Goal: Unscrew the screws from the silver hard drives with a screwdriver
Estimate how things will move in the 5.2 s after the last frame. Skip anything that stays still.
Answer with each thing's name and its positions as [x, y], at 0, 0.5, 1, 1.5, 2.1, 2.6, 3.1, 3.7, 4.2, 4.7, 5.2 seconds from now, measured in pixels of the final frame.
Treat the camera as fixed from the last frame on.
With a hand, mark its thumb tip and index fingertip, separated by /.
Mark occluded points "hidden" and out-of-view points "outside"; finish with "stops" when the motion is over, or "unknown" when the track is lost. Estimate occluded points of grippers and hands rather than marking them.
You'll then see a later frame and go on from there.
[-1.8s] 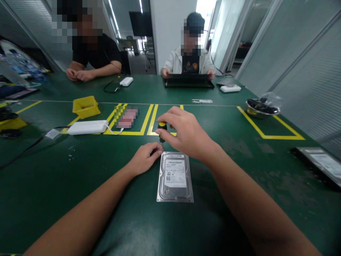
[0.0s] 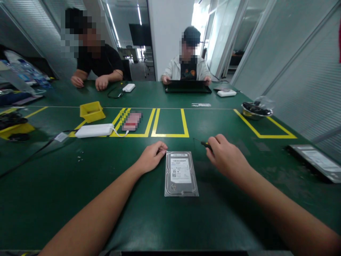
black and yellow screwdriver: [207, 145] [212, 144] [217, 153] stops
left hand: [165, 151]/[167, 150] [166, 151]/[168, 150] [166, 149]/[168, 147] [165, 146]/[167, 145] [160, 144]/[161, 140] [104, 151]/[94, 147] [91, 150]/[83, 150] [91, 151]/[85, 151] [90, 151]/[84, 153] [107, 134]/[103, 136] [175, 144]/[176, 144]
right hand: [209, 148]/[210, 146] [208, 154]/[210, 150] [188, 200]/[181, 172] [186, 197]/[180, 171] [184, 195]/[178, 169] [184, 194]/[178, 169] [184, 194]/[178, 169] [185, 195]/[178, 169] [185, 194]/[178, 169] [185, 194]/[178, 169] [185, 196]/[179, 171]

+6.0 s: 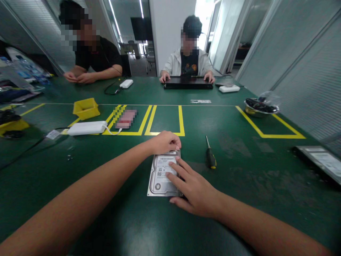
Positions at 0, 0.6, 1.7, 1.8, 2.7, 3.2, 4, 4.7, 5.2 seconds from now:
black and yellow screwdriver: [210, 155] [210, 155] [210, 155] [210, 155] [210, 155] [210, 155] [207, 151] [218, 115] [195, 120]
left hand: [176, 148]/[179, 149] [177, 148]/[179, 150] [177, 148]/[180, 150] [178, 148]/[180, 149] [175, 145]/[178, 145] [173, 158]/[176, 157] [175, 162]/[176, 157] stops

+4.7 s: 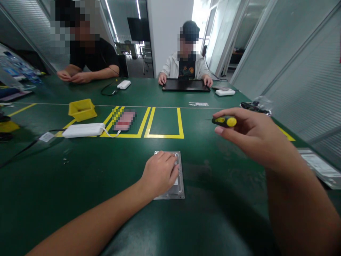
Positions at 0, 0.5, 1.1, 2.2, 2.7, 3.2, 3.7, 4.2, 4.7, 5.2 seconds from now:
black and yellow screwdriver: [222, 122] [200, 126] [188, 130] [188, 131] [188, 131] [188, 131] [188, 131] [187, 132] [185, 132] [182, 132]
right hand: [214, 130]/[213, 118] [200, 125]/[199, 115] [189, 129]/[187, 121] [189, 129]/[187, 121] [189, 129]/[187, 121] [188, 131]/[186, 122] [188, 131]/[186, 122] [188, 132]/[183, 122] [189, 133]/[182, 123] [186, 128]/[181, 122]

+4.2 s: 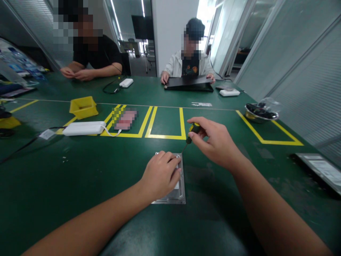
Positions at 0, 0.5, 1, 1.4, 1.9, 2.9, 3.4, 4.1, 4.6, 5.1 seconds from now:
black and yellow screwdriver: [191, 135] [189, 135] [186, 135] [187, 135] [187, 136] [186, 136] [184, 135] [185, 136] stops
right hand: [192, 134]/[187, 123] [193, 136]/[186, 125] [191, 131]/[185, 124] [188, 129]/[186, 127] [187, 129]/[184, 125] [189, 130]/[182, 125] stops

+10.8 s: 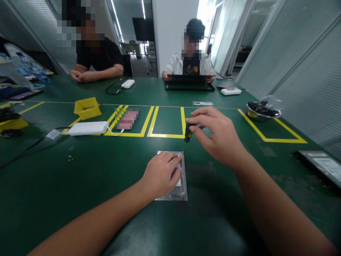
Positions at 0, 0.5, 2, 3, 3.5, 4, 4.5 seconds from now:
right hand: [194, 127]/[186, 123] [192, 128]/[187, 123] [190, 129]/[188, 124] [192, 128]/[190, 122] [192, 128]/[189, 123] [193, 129]/[182, 118] [193, 127]/[185, 119]

